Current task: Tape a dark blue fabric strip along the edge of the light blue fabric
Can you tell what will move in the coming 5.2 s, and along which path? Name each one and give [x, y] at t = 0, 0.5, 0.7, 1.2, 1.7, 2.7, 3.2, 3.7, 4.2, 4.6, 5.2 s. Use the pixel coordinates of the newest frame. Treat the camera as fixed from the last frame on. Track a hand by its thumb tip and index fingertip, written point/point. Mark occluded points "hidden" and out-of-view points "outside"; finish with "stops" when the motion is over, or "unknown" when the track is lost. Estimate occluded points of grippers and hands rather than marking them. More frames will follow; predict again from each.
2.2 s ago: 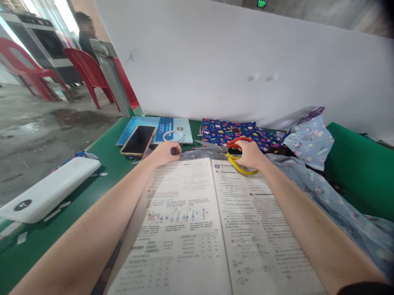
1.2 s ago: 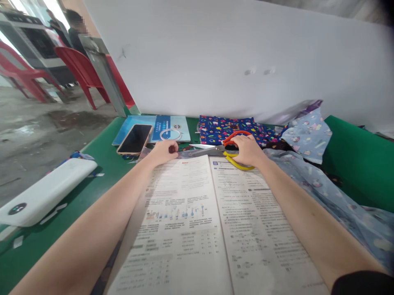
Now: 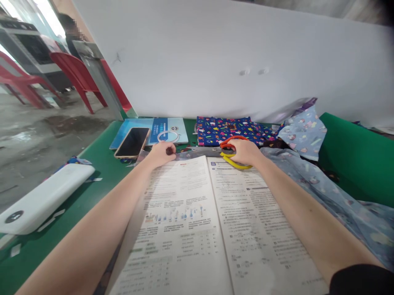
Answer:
scissors with red and yellow handles: [219, 151] [219, 151] [219, 151] [218, 152] [219, 151] [220, 151] [229, 137] [242, 127] [239, 126] [218, 141] [213, 149]
right hand: [226, 156]/[225, 147] [226, 156]/[226, 148] [226, 157]/[226, 148] [226, 156]/[225, 148] [226, 156]/[225, 148] [225, 156]/[228, 152] [233, 144]/[239, 139] [241, 136]/[247, 132] [234, 136]/[243, 126] [221, 150]/[226, 140] [218, 154]/[220, 142]

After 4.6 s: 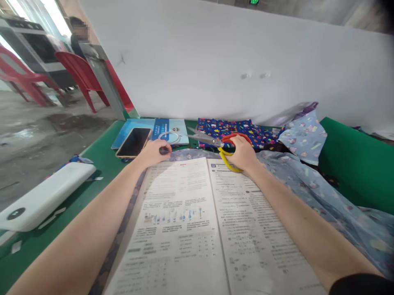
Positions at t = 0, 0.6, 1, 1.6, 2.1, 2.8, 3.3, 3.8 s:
scissors with red and yellow handles: [219, 143] [213, 151] [211, 151] [211, 152] [211, 152] [212, 151] [237, 125] [229, 135]
right hand: [221, 152]/[226, 142] [218, 156]/[221, 145] [218, 155]/[219, 145] [217, 156]/[217, 145] [218, 157]/[217, 147] [216, 156]/[220, 151] [235, 135]/[239, 130] [235, 141]/[235, 135]

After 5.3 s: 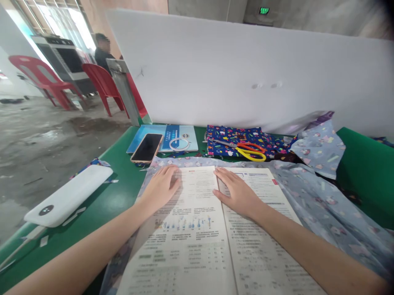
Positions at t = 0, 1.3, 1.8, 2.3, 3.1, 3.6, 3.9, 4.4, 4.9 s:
thin white tape roll: [180, 144] [180, 144] [180, 144] [181, 144] [187, 155] [186, 160] [188, 160] [174, 164] [175, 171]
small dark blue fabric scrap: hidden hidden hidden hidden hidden [163, 175] [146, 167] [116, 194] [116, 194]
left hand: [178, 178]/[179, 170] [174, 176]/[174, 170] [175, 176]/[175, 167] [177, 178]/[178, 169] [179, 172]/[179, 161] [178, 171]/[177, 178] [149, 171]/[146, 170] [186, 178]/[188, 172] [180, 184]/[178, 190]
right hand: [215, 191]/[214, 172] [211, 182]/[209, 167] [188, 151]/[181, 149] [183, 148]/[181, 152] [192, 167]/[188, 166] [195, 173]/[188, 173] [195, 172]/[189, 171] [187, 173]/[180, 174] [186, 181]/[185, 170]

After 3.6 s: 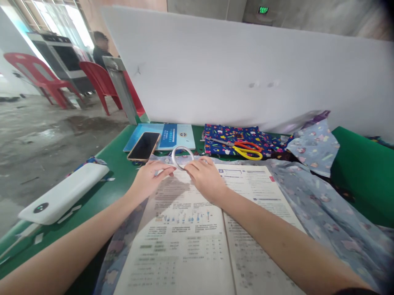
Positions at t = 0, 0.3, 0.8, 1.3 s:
thin white tape roll: [183, 158] [184, 158] [171, 162] [172, 169]
small dark blue fabric scrap: [159, 173] [142, 164] [112, 192] [112, 192]
left hand: [174, 169]/[174, 175] [146, 169]/[142, 168] [182, 176]/[185, 170] [177, 182]/[175, 187]
right hand: [192, 171]/[185, 171] [192, 170]/[186, 169] [184, 171]/[177, 172] [182, 178]/[182, 168]

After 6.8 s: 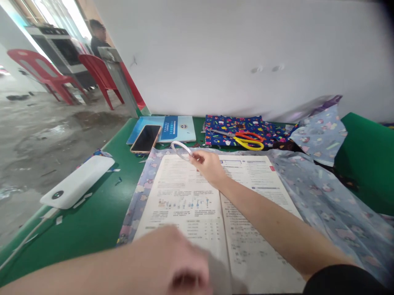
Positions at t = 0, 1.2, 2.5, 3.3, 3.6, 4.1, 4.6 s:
thin white tape roll: [182, 151] [167, 161] [172, 161] [171, 164] [171, 164] [150, 143] [120, 181]
left hand: [195, 251]/[196, 265] [180, 168]/[178, 168] [180, 170]/[179, 175] [178, 172]/[177, 175] [177, 171]/[176, 176] [156, 148]/[155, 158] [143, 168]/[141, 158]
right hand: [190, 158]/[189, 158] [186, 168]/[180, 164] [184, 169]/[184, 170] [182, 170]/[183, 172] [183, 167]/[181, 171] [186, 165]/[184, 169] [186, 165]/[187, 167]

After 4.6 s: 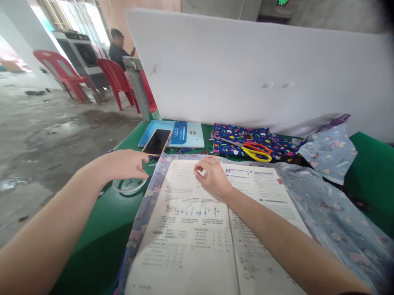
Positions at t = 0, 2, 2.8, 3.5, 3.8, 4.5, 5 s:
left hand: [154, 171]/[152, 161] [177, 150]/[181, 147] [183, 147]/[181, 143] [177, 145]/[182, 142] [176, 154]/[179, 152] [178, 156]/[178, 156] [175, 153]/[180, 151]

